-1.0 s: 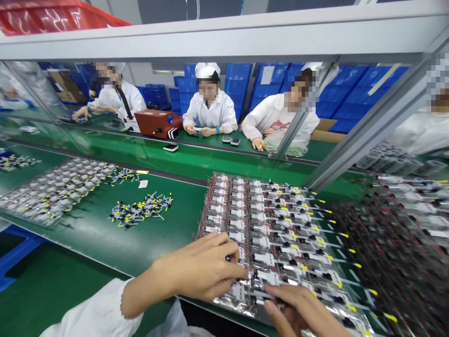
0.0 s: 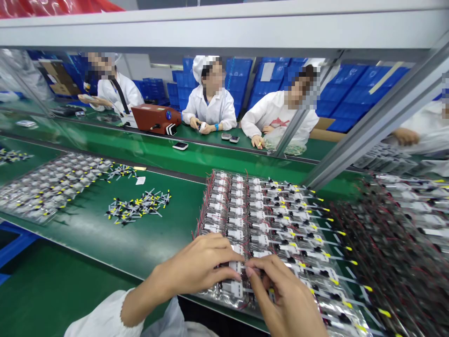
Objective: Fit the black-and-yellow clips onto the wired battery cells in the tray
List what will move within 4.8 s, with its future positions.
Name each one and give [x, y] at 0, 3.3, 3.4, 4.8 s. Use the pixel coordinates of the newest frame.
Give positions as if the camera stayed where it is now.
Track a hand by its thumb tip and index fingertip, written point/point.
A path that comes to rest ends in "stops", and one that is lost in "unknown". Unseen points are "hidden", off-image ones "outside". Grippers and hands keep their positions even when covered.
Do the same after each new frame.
black-and-yellow clip: [258, 271] [262, 290] stops
black-and-yellow clip: hidden hidden [271, 264] [260, 258]
left hand: [244, 281]/[244, 264] [226, 252]/[241, 257] [230, 253]/[238, 257] [241, 262]/[243, 242]

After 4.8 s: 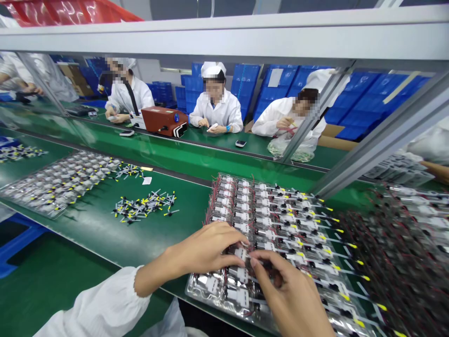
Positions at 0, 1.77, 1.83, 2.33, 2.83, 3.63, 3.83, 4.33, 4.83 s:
black-and-yellow clip: hidden [167, 214] [166, 216] [229, 249] [254, 247] [286, 244] [276, 244] [265, 240] [264, 242]
left hand: [246, 268]/[249, 247] [172, 212]/[174, 210] [167, 215]/[169, 213] [226, 251]/[232, 245] [248, 263]/[245, 254] [235, 239]/[245, 244] [242, 245]/[245, 240] [246, 247]/[250, 233] [245, 248]/[250, 238]

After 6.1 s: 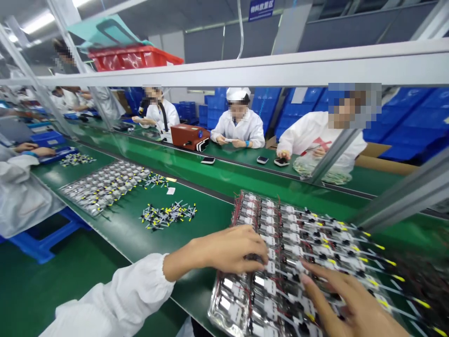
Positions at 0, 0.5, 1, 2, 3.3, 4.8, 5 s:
black-and-yellow clip: hidden [193, 210] [253, 240] [299, 263] [295, 257] stops
left hand: [266, 270]/[264, 269] [195, 209]/[195, 212] [262, 226]/[261, 228] [259, 249]/[271, 256] [272, 256]/[278, 249] [275, 256]/[275, 251] [275, 255]/[274, 249]

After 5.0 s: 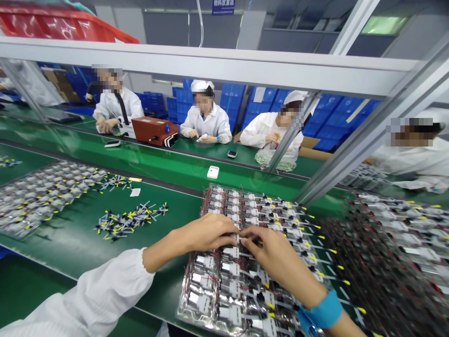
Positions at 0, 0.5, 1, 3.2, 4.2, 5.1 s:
black-and-yellow clip: hidden hidden [161, 213] [226, 208] [266, 223] [251, 224]
left hand: [238, 243]/[238, 238] [238, 246]/[240, 238] [160, 207]/[164, 208] [225, 207]/[229, 210] [226, 226]/[236, 229] [235, 232]/[236, 223]
right hand: [246, 239]/[240, 243] [246, 239]/[241, 241] [265, 237]/[259, 236] unknown

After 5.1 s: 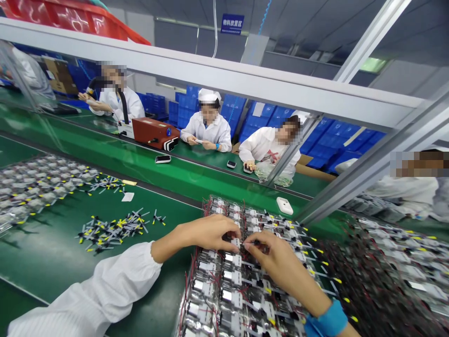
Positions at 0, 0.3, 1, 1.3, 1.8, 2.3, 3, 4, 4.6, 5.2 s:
black-and-yellow clip: hidden hidden hidden hidden hidden [170, 213] [256, 244] [253, 231] stops
left hand: [238, 253]/[239, 242] [238, 254]/[239, 243] [240, 254]/[237, 244] [238, 254]/[237, 245] [187, 209]/[198, 210] [172, 213]/[174, 214] [252, 246]/[256, 236] [239, 240]/[241, 230] stops
right hand: [248, 244]/[243, 248] [246, 242]/[243, 248] [245, 245]/[241, 250] [246, 246]/[242, 248] [279, 253]/[272, 249] [282, 250]/[275, 245] [260, 236]/[258, 242] [246, 232]/[241, 234] stops

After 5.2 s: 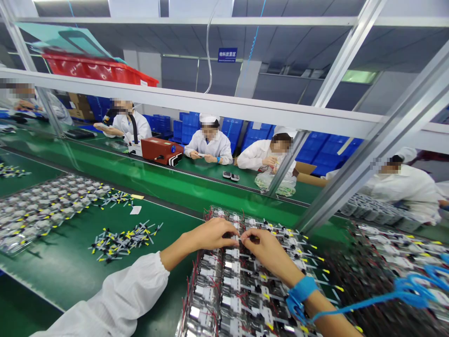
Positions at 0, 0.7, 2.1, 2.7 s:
left hand: [239, 246]/[240, 239] [240, 249]/[238, 242] [239, 248]/[238, 239] [229, 236]/[237, 231]
right hand: [246, 241]/[240, 243] [243, 241]/[239, 246] [244, 244]/[242, 241] [256, 237]/[248, 234]

